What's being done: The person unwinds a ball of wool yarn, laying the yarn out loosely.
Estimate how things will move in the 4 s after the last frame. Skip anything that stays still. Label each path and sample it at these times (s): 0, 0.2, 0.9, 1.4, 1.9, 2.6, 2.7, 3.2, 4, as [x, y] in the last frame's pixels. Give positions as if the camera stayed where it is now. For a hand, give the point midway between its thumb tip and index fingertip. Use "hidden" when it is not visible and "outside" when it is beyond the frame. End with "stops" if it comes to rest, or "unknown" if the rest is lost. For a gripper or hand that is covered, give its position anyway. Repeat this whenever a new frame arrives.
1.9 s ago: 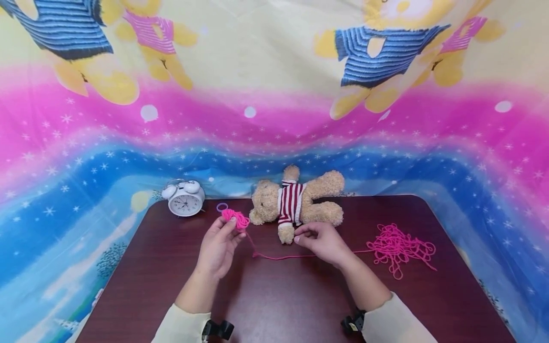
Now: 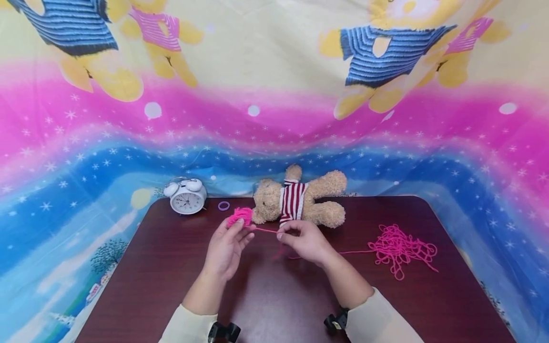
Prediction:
pink wool yarn: [241, 217] [235, 218] [224, 221] [217, 222] [208, 222] [201, 223] [198, 226] [190, 224] [175, 221]
left hand: [239, 216] [234, 216] [219, 215] [212, 217] [206, 216] [195, 218] [193, 218] [183, 219] [171, 220]
right hand: [274, 236] [282, 234] [316, 228] [345, 225] [375, 223] [416, 227] [421, 228] [441, 232] [442, 244]

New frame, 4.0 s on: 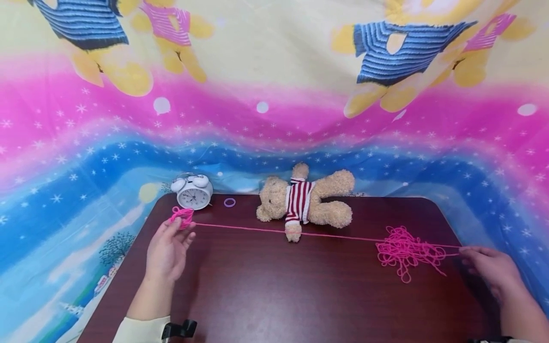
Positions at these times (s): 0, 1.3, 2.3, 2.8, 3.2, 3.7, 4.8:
pink wool yarn: [182, 217] [189, 221] [209, 216] [219, 210] [232, 209] [248, 210] [258, 213]
left hand: [177, 215] [180, 215] [198, 209] [208, 204] [222, 203] [238, 204] [248, 208]
right hand: [452, 248] [431, 244] [380, 227] [342, 228] [318, 231] [291, 233] [269, 236]

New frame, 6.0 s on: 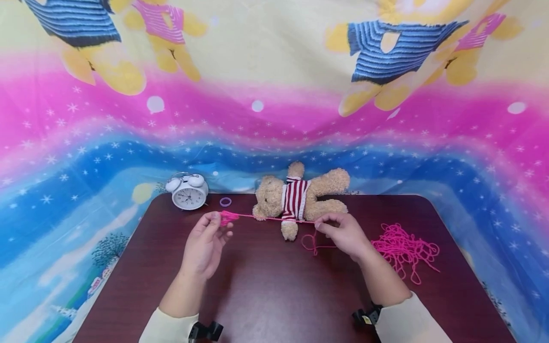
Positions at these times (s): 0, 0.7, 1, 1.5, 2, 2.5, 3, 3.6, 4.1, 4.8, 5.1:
pink wool yarn: [227, 217] [214, 218] [212, 219] [202, 220] [192, 223] [183, 221] [174, 224] [175, 227] [179, 224] [188, 217] [200, 216]
left hand: [216, 214] [203, 214] [201, 215] [191, 215] [182, 218] [169, 218] [161, 220] [163, 219] [167, 217] [176, 211] [187, 209]
right hand: [312, 225] [345, 224] [360, 223] [390, 223] [408, 227] [429, 230] unknown

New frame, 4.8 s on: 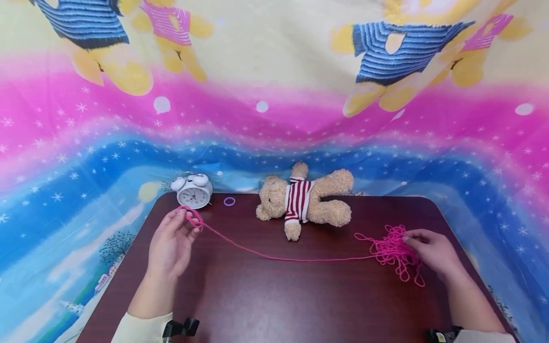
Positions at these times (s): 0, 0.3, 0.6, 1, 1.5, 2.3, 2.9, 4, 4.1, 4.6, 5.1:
pink wool yarn: [192, 216] [204, 215] [215, 212] [227, 213] [243, 211] [252, 210] [243, 213] [228, 213] [225, 214] [392, 247] [403, 249]
left hand: [181, 210] [192, 208] [204, 207] [218, 206] [233, 205] [241, 204] [233, 205] [217, 208] [217, 208] [220, 207] [262, 213]
right hand: [399, 236] [371, 233] [345, 234] [324, 234] [293, 237] [257, 237] [276, 233] [349, 228] [355, 230] [389, 243] [441, 247]

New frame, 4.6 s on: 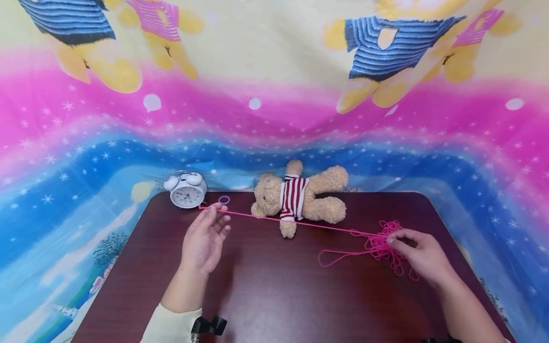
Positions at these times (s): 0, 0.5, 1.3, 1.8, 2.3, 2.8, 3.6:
pink wool yarn: [386, 243] [397, 245] [399, 245] [399, 244] [399, 245] [391, 244] [393, 243]
left hand: [214, 206] [257, 211] [319, 223] [353, 233] [366, 242] [370, 246] [353, 242]
right hand: [383, 239] [434, 242] [478, 229] [467, 223] [419, 226] [382, 240] [367, 239]

